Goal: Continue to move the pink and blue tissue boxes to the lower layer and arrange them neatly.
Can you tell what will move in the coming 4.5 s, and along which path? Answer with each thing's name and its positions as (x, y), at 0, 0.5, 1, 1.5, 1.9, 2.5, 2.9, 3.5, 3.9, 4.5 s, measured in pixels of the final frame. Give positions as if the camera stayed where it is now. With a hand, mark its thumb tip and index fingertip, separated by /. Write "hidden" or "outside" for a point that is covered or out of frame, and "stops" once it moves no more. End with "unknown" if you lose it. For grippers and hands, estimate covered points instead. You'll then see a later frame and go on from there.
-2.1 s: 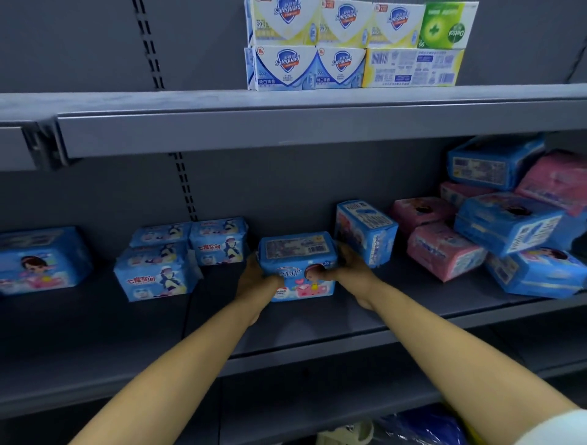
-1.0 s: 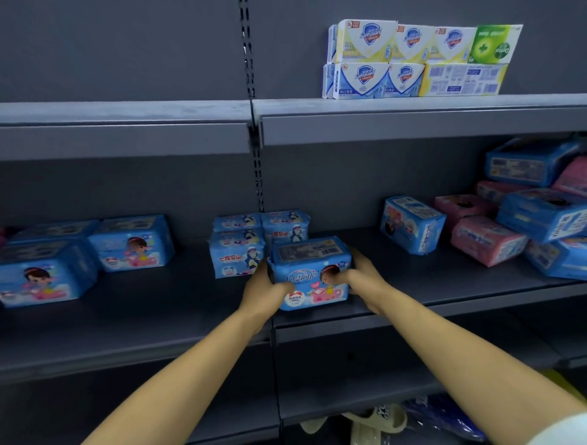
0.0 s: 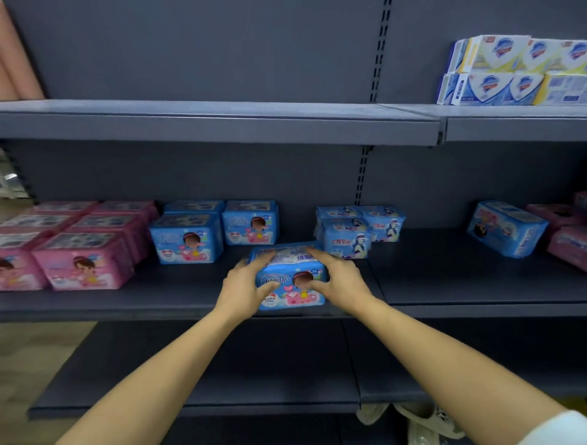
blue tissue pack with cartoon girl: (290, 278) (266, 258) (254, 251) (251, 246) (252, 244) (252, 242) (252, 243) (250, 243) (256, 243) (261, 242)
left hand: (279, 282)/(271, 249) (251, 257)/(248, 229) (230, 272)/(229, 242) (231, 244)/(225, 210) (230, 245)/(228, 206) (229, 245)/(220, 202) (204, 247)/(198, 205) (206, 247)/(199, 205) (213, 245)/(206, 205) (219, 245)/(210, 205)
right hand: (301, 284)/(307, 246) (272, 255)/(277, 224) (261, 246)/(266, 220) (255, 250)/(265, 219) (255, 247)/(266, 210) (241, 244)/(262, 210) (248, 241)/(262, 210) (243, 241)/(264, 206) (253, 241)/(267, 210) (257, 237)/(273, 206)

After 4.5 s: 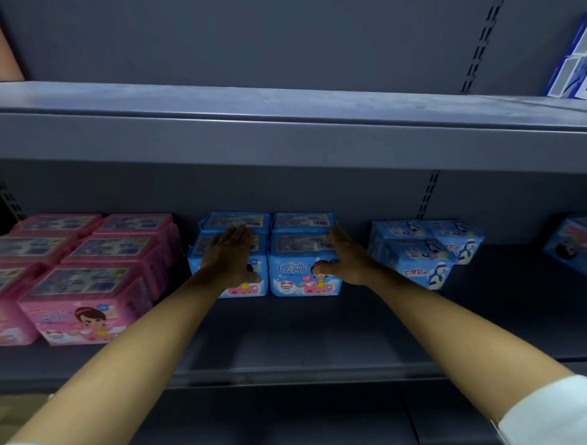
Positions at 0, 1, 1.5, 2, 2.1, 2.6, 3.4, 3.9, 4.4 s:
blue tissue pack with cartoon girl: (567, 243) (567, 243) (567, 243) (567, 243) (567, 243) (567, 243) (570, 252) (548, 258) (549, 259)
left hand: (261, 275)/(247, 222) (298, 282)/(299, 243) (320, 315)/(321, 289) (505, 335)/(498, 308) (544, 340)/(532, 305) outside outside outside/(580, 225) outside
right hand: (312, 267)/(326, 223) (306, 284)/(311, 249) (331, 317)/(330, 292) (522, 341)/(512, 306) (562, 347)/(555, 313) outside outside outside outside

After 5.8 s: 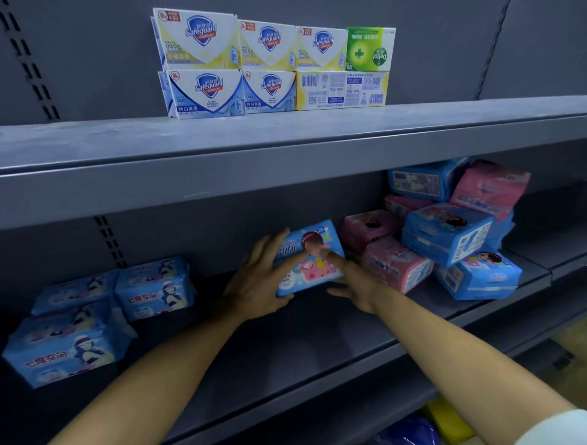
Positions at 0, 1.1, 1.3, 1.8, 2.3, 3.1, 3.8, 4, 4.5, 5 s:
blue tissue pack with cartoon girl: (306, 257) (290, 252) (280, 255) (275, 257) (253, 283) (135, 319) outside outside outside outside
left hand: (289, 300)/(303, 248) (298, 239)/(283, 244) (298, 253)/(252, 229) (281, 257)/(250, 243) (223, 264)/(221, 269) (90, 347)/(90, 328) outside outside outside outside
right hand: (319, 253)/(321, 254) (299, 284)/(304, 251) (302, 289)/(290, 255) (301, 264)/(301, 272) (263, 302)/(264, 261) (145, 334)/(151, 315) outside (17, 408)/outside outside outside

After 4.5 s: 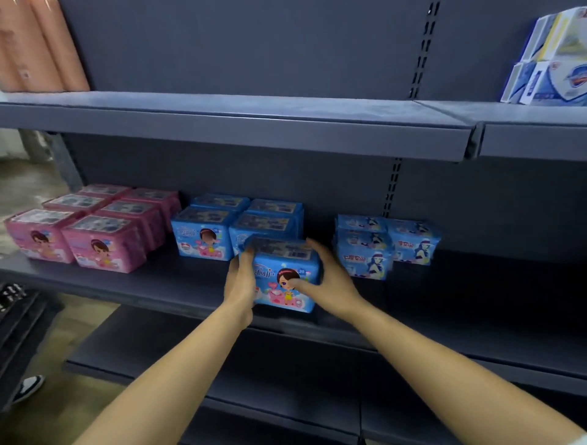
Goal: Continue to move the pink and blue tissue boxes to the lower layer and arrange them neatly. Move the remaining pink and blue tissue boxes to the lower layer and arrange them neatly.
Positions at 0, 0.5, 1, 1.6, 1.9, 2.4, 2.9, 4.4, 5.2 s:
blue tissue pack with cartoon girl: (284, 274) (246, 280) (202, 279) (186, 269) (185, 265) (194, 258) (201, 254) (207, 256) (194, 251)
left hand: (251, 245)/(250, 249) (210, 255)/(216, 238) (179, 279)/(174, 240) (162, 262)/(160, 236) (153, 244)/(159, 231) (163, 235)/(165, 220) (173, 233)/(176, 220) (185, 261)/(192, 216) (216, 269)/(232, 232)
right hand: (289, 278)/(302, 240) (243, 288)/(262, 243) (185, 284)/(217, 245) (160, 272)/(189, 232) (157, 265)/(192, 228) (181, 266)/(207, 231) (187, 254)/(221, 222) (195, 258)/(205, 216) (218, 279)/(243, 235)

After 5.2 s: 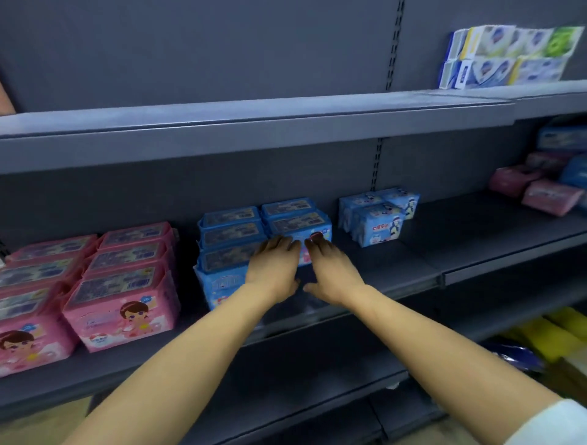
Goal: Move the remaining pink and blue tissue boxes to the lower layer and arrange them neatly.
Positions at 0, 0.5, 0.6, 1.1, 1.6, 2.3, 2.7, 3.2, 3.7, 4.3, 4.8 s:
left hand: (300, 274)/(299, 235) (423, 277)/(415, 253) (447, 278)/(439, 255) (512, 262)/(510, 243) (512, 229)/(507, 218) (560, 196)/(537, 189) (576, 192)/(557, 171) outside outside outside outside/(580, 140)
right hand: (301, 284)/(307, 235) (423, 281)/(420, 256) (447, 279)/(445, 258) (518, 266)/(516, 252) (517, 230)/(515, 219) (578, 183)/(586, 201) outside outside outside outside outside

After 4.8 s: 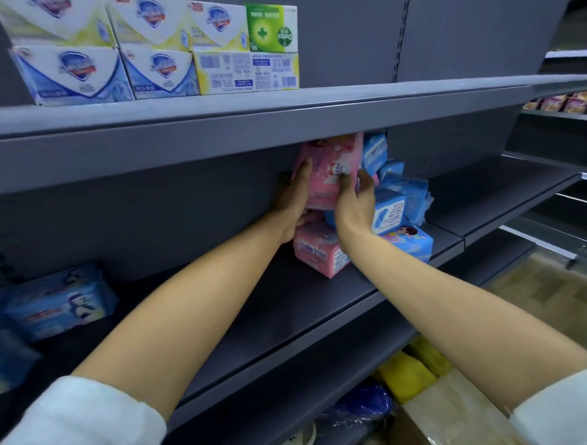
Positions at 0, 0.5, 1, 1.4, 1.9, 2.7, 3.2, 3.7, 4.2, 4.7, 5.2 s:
pink tissue pack with cartoon girl: (329, 170) (183, 226) (45, 345) outside outside outside outside hidden hidden hidden hidden
left hand: (308, 159)/(308, 179) (145, 207)/(178, 229) outside/(7, 322) outside outside unknown
right hand: (339, 174)/(353, 171) (171, 263)/(213, 212) (34, 394)/(66, 304) outside outside outside unknown

